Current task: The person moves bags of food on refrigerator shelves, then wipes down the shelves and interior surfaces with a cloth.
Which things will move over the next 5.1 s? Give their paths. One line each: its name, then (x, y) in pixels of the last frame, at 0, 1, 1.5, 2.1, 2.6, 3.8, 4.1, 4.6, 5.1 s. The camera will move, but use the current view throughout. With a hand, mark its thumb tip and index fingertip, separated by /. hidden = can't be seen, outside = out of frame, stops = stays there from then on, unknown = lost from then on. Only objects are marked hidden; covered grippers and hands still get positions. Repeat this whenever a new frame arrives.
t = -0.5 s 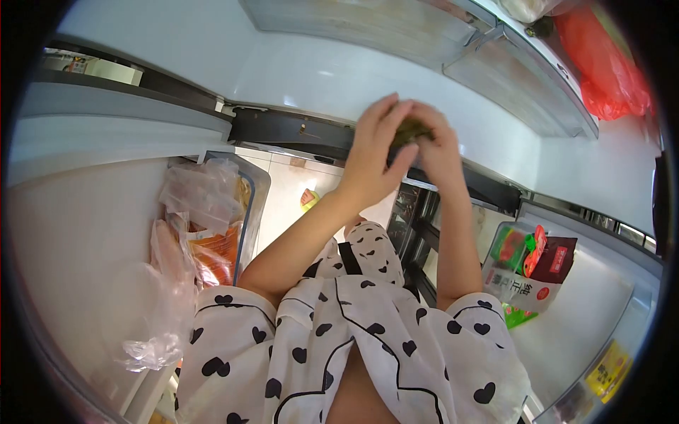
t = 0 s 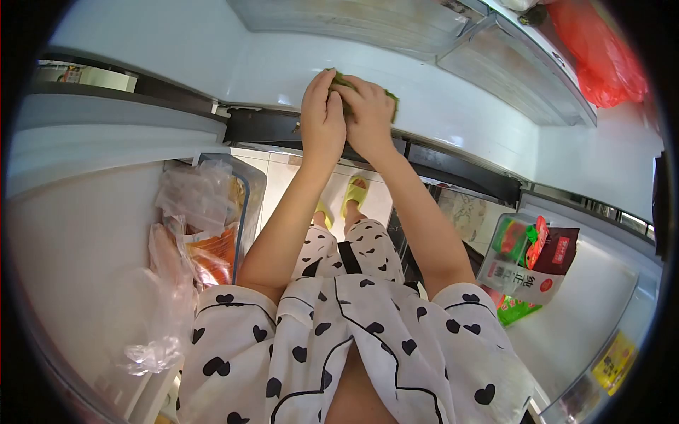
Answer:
green cleaning cloth: (366, 95) (416, 73) (372, 105) (325, 91) (313, 95) (244, 117) (238, 131) (295, 148) (357, 169)
left hand: (333, 95)/(334, 74) (433, 90)/(425, 68) (322, 99)/(315, 84) (299, 89)/(298, 68) (293, 104)/(296, 82) (287, 120)/(297, 101) (287, 120)/(296, 106) (322, 130)/(331, 122) (337, 136)/(344, 130)
right hand: (348, 111)/(336, 87) (406, 76)/(410, 63) (326, 120)/(322, 116) (327, 96)/(308, 93) (330, 93)/(312, 85) (273, 142)/(271, 139) (284, 112)/(280, 107) (320, 148)/(316, 133) (374, 174)/(363, 159)

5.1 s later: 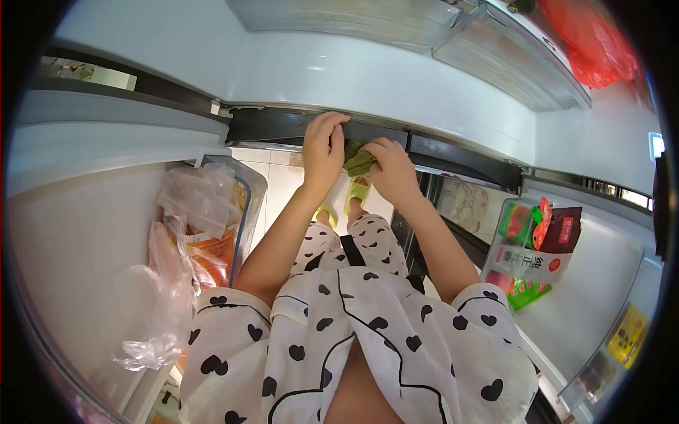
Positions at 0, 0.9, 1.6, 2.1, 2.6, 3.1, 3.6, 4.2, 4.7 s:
green cleaning cloth: (359, 160) (365, 129) (329, 117) (369, 152) (426, 93) (354, 58) (352, 119) (352, 45) (312, 58)
left hand: (337, 127)/(345, 120) (338, 133)/(345, 126) (309, 122)/(318, 112) (320, 125)/(329, 118) (342, 108)/(353, 100) (323, 97)/(334, 87) (320, 89)/(329, 79) (364, 74)/(357, 48) (322, 57)/(304, 48)
right hand: (376, 164)/(364, 149) (358, 150)/(357, 129) (314, 143)/(307, 126) (383, 159)/(377, 143) (436, 95)/(447, 73) (363, 76)/(357, 56) (372, 119)/(350, 114) (364, 70)/(355, 48) (314, 57)/(304, 53)

